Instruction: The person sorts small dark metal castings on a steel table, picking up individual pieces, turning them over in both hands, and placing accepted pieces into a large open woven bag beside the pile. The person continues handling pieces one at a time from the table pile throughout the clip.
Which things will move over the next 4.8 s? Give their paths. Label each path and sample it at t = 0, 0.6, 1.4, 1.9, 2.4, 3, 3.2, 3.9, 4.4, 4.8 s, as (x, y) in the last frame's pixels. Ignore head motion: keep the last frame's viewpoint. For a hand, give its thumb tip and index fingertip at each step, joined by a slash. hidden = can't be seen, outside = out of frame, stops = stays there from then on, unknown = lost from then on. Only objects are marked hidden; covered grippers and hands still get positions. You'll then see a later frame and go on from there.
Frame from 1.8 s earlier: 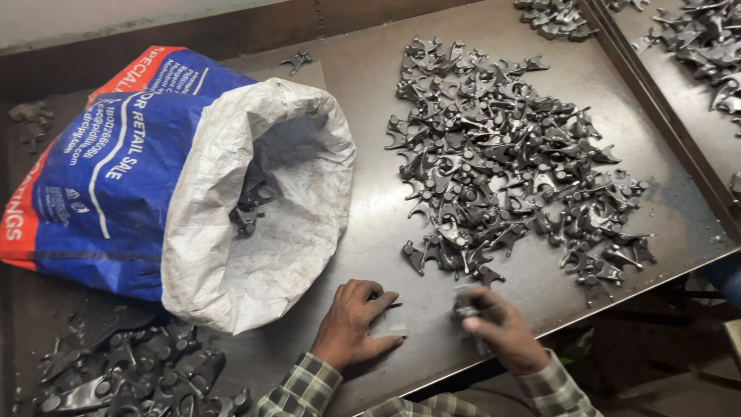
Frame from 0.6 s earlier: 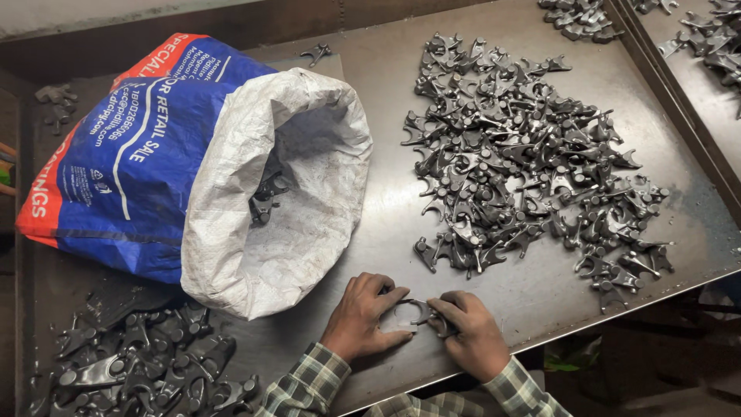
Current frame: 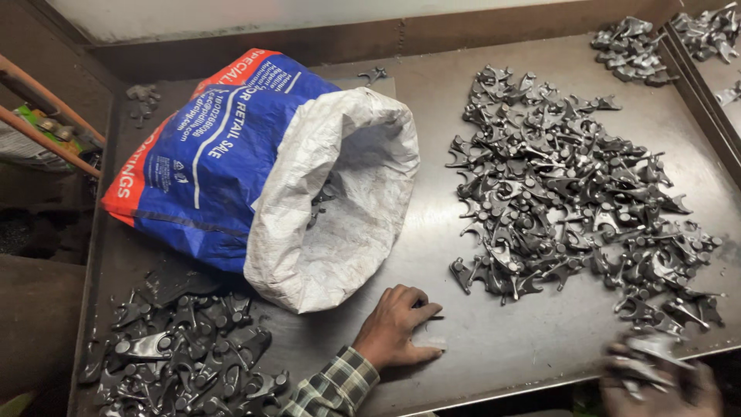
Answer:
dark metal fork casting: hidden hidden (504, 293) (484, 332) (449, 336) hidden hidden hidden hidden hidden
dark metal fork casting: hidden hidden (531, 307) (531, 307) (531, 307) (519, 310) (498, 315) (452, 336) (552, 347) hidden
right hand: (688, 354)/(642, 316) (500, 272)/(512, 239) (468, 318)/(484, 292) (481, 347)/(490, 325) (456, 346)/(456, 325) (513, 320)/(517, 324) (504, 334)/(511, 336) (457, 349)/(460, 327) (516, 349)/(518, 322) (522, 327)/(530, 303)

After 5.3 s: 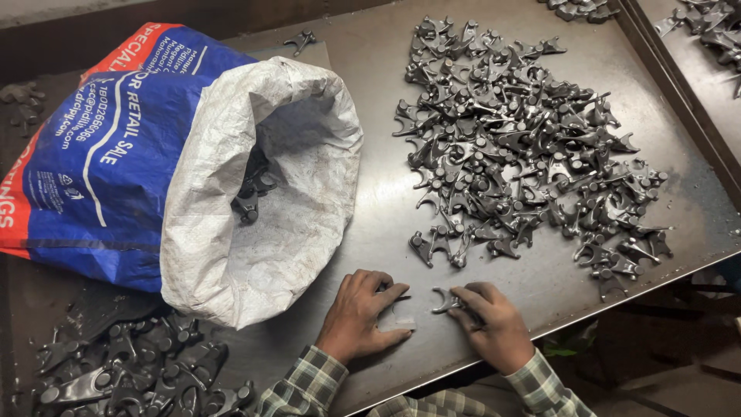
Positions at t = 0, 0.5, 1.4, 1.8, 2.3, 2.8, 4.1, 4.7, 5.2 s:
dark metal fork casting: (449, 301) (421, 309) hidden hidden hidden hidden hidden hidden hidden
dark metal fork casting: hidden hidden (460, 249) (476, 267) (450, 296) (438, 301) hidden hidden hidden
dark metal fork casting: hidden hidden hidden hidden (441, 241) (441, 241) (453, 279) (422, 305) (456, 294)
right hand: (452, 313)/(455, 289) (437, 317)/(437, 294) (459, 254)/(483, 230) (468, 280)/(477, 265) (450, 312)/(455, 281) (442, 318)/(445, 288) (460, 285)/(453, 262) (432, 314)/(427, 294) (450, 304)/(444, 280)

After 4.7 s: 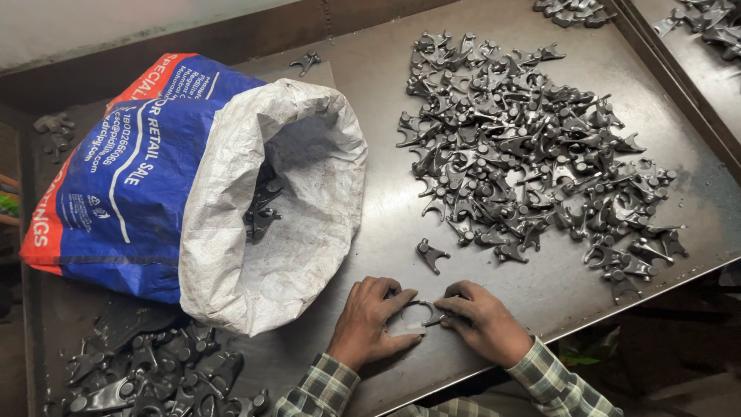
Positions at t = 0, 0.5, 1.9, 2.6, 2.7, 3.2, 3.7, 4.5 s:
dark metal fork casting: (433, 313) (467, 302) hidden hidden hidden hidden hidden hidden
dark metal fork casting: (431, 255) (431, 255) (429, 310) hidden hidden hidden hidden hidden
left hand: (415, 341)/(411, 294) (416, 339)/(413, 294) (415, 340)/(411, 293) (417, 334)/(412, 294) (415, 319)/(414, 291) (407, 269)/(403, 275) (406, 260)/(398, 267) (418, 333)/(415, 290)
right hand: (443, 322)/(437, 302) (462, 312)/(455, 288) (440, 318)/(438, 297) (512, 254)/(513, 245) (493, 230)/(500, 220) (438, 181)/(460, 162) (431, 186)/(453, 160) (486, 281)/(487, 256)

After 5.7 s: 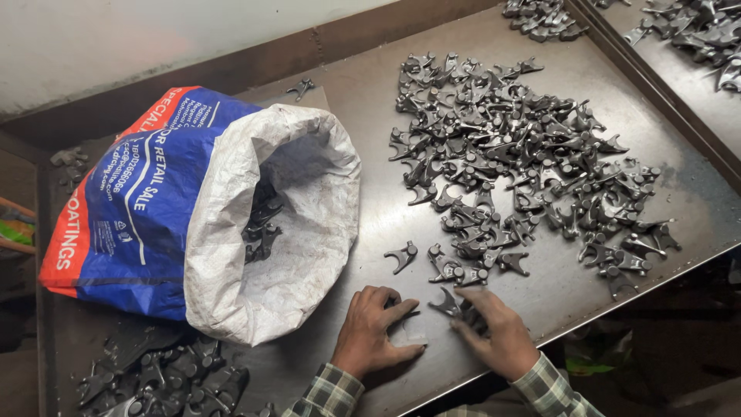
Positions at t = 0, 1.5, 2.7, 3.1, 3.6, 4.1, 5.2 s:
dark metal fork casting: (443, 265) (443, 265) (441, 289) (480, 292) (432, 322) (430, 322) hidden
left hand: (418, 351)/(412, 305) (420, 353)/(414, 306) (421, 353)/(414, 306) (423, 352)/(415, 306) (422, 350)/(415, 304) (422, 350)/(414, 301) (434, 346)/(428, 301)
right hand: (455, 325)/(457, 297) (479, 303)/(482, 280) (458, 308)/(460, 286) (476, 301)/(479, 283) (450, 330)/(446, 310) (445, 331)/(441, 305) (477, 302)/(485, 288)

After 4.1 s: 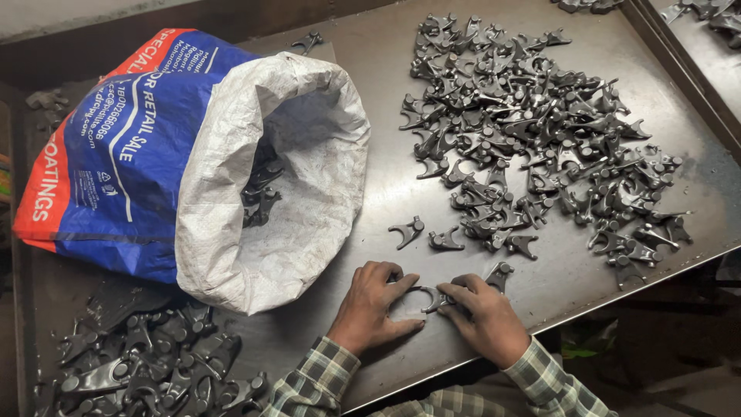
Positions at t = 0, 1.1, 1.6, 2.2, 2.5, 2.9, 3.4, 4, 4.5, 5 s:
dark metal fork casting: (445, 240) (445, 240) (445, 240) (445, 240) (445, 240) (445, 240) (445, 240) (448, 283) (451, 296) (432, 305)
dark metal fork casting: (499, 276) (499, 276) (499, 276) (495, 281) (482, 303) (439, 302) (482, 287) hidden hidden hidden
left hand: (419, 327)/(414, 278) (432, 324)/(428, 278) (434, 311)/(421, 280) (427, 329)/(422, 281) stops
right hand: (444, 310)/(441, 284) (475, 282)/(484, 269) (427, 304)/(426, 267) (507, 293)/(506, 264) (489, 310)/(490, 282) (451, 313)/(451, 289) (476, 299)/(474, 280) (466, 298)/(449, 277) (464, 308)/(463, 284) (453, 318)/(440, 290)

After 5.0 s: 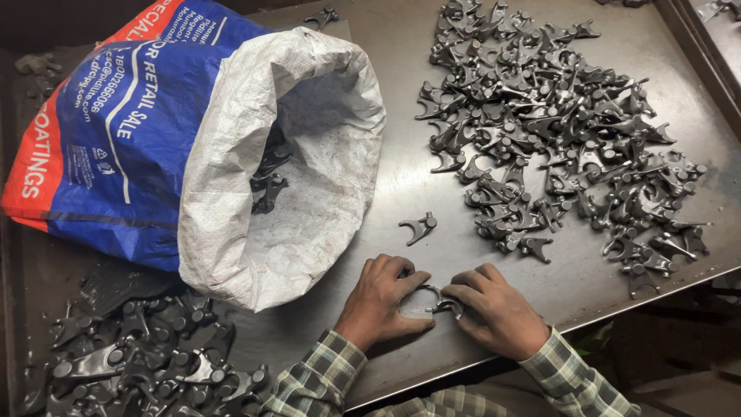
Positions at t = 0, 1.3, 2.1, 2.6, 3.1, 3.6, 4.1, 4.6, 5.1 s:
dark metal fork casting: (418, 228) (416, 230) (491, 300) (481, 342) (459, 299) (426, 300) hidden hidden hidden
dark metal fork casting: hidden hidden hidden (490, 231) (490, 231) (490, 231) (493, 228) (460, 294) (437, 298)
right hand: (458, 315)/(446, 287) (414, 236)/(410, 198) (500, 303)/(484, 296) (493, 333)/(469, 331) (463, 309)/(469, 286) (435, 306)/(435, 287) (482, 239)/(495, 218) (465, 308)/(470, 280) (442, 303)/(442, 281)

